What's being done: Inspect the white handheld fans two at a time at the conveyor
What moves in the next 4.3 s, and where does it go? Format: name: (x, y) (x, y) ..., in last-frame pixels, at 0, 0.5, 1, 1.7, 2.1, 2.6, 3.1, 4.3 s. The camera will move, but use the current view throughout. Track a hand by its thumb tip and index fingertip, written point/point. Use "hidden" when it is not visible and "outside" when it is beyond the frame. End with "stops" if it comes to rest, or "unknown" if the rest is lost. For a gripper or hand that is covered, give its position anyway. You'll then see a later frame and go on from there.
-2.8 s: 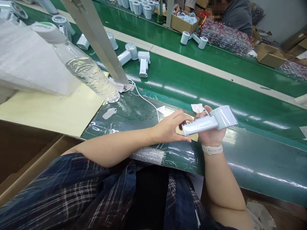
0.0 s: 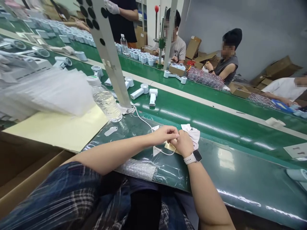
white handheld fan: (153, 98) (156, 95) (155, 96) (156, 115) (152, 116) stops
white handheld fan: hidden hidden (161, 93) (166, 113) (164, 113) stops
white charging cable: (150, 127) (152, 139) (152, 135) (148, 147) (147, 146) (148, 149) (146, 151) (147, 152)
left hand: (182, 137)/(176, 140) (160, 97)/(152, 97) (163, 100)/(155, 96) (149, 105)/(161, 117) (144, 111)/(160, 121) (143, 114)/(161, 122) (145, 107)/(158, 120) (144, 111)/(159, 122)
right hand: (173, 138)/(177, 136) (179, 139)/(178, 137) (177, 135)/(176, 135) (158, 140)/(159, 145) (160, 140)/(161, 147) (162, 139)/(160, 146) (160, 140)/(160, 150) (161, 142)/(158, 145)

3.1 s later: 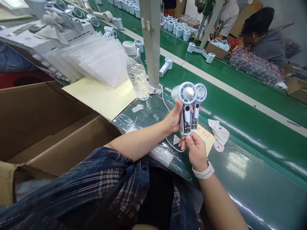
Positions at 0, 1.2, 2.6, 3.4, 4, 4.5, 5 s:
white handheld fan: (186, 105) (186, 105) (191, 108) (214, 124) (216, 112) (209, 111) (210, 112)
white handheld fan: (198, 103) (198, 104) (200, 104) (211, 107) (221, 126) stops
white charging cable: (168, 139) (168, 140) (171, 138) (174, 107) stops
left hand: (179, 92)/(188, 111) (178, 97)/(189, 114) (176, 104)/(190, 117) (203, 132)/(204, 123) (204, 128)/(202, 117) (203, 129)/(199, 117) (202, 129)/(199, 118)
right hand: (187, 134)/(183, 144) (187, 136)/(182, 138) (195, 132)/(191, 144) (205, 132)/(206, 121) (212, 130)/(209, 129) (208, 133)/(209, 125) (208, 131)/(210, 125)

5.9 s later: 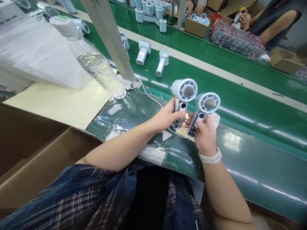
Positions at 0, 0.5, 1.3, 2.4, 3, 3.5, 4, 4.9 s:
white handheld fan: (183, 102) (177, 94) (189, 104) (165, 91) (160, 93) (161, 93) (162, 93) (164, 95)
white handheld fan: (204, 112) (222, 118) (210, 115) (192, 116) (193, 115) (194, 116) (201, 116) (198, 116)
left hand: (187, 113)/(182, 106) (185, 108)/(180, 100) (186, 104)/(186, 104) (170, 88)/(171, 94) (160, 84)/(167, 89) (161, 83)/(167, 90) (162, 85)/(169, 91) (164, 88)/(170, 93)
right hand: (196, 119)/(195, 115) (195, 121)/(199, 117) (213, 120)/(202, 112) (189, 121)/(201, 105) (190, 120)/(203, 109) (192, 121)/(207, 111) (199, 119)/(207, 110) (193, 123)/(202, 108)

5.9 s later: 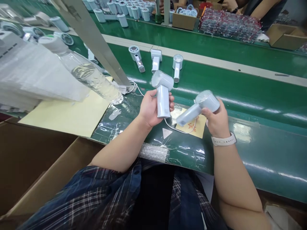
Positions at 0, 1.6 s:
white handheld fan: (163, 92) (187, 100)
white handheld fan: (199, 107) (210, 104)
left hand: (159, 88)/(169, 91) (187, 111)/(187, 102)
right hand: (201, 108)/(209, 97) (212, 103)/(205, 94)

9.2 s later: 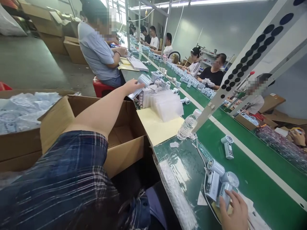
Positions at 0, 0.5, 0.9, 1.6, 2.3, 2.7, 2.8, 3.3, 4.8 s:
white handheld fan: (141, 85) (136, 86) (129, 79) (233, 183) (235, 191) (238, 197) (238, 197) (237, 197) (236, 200)
thin metal pry tool: hidden hidden hidden (258, 209) (236, 212) (241, 215) (241, 215) (241, 215) (240, 217)
left hand: (144, 86)/(141, 89) (143, 83)/(135, 88) (136, 73)/(131, 77) (233, 176)/(234, 182) (238, 181)/(230, 200) (243, 191)/(233, 206) (243, 192)/(233, 206) (243, 192)/(234, 205) (242, 193)/(233, 210)
right hand: (219, 197)/(223, 192) (220, 196)/(224, 193) (220, 196)/(222, 192) (250, 227)/(254, 199) (240, 214)/(232, 215) (239, 214)/(233, 216) (239, 214)/(233, 215) (239, 214)/(232, 216) (237, 213)/(233, 229)

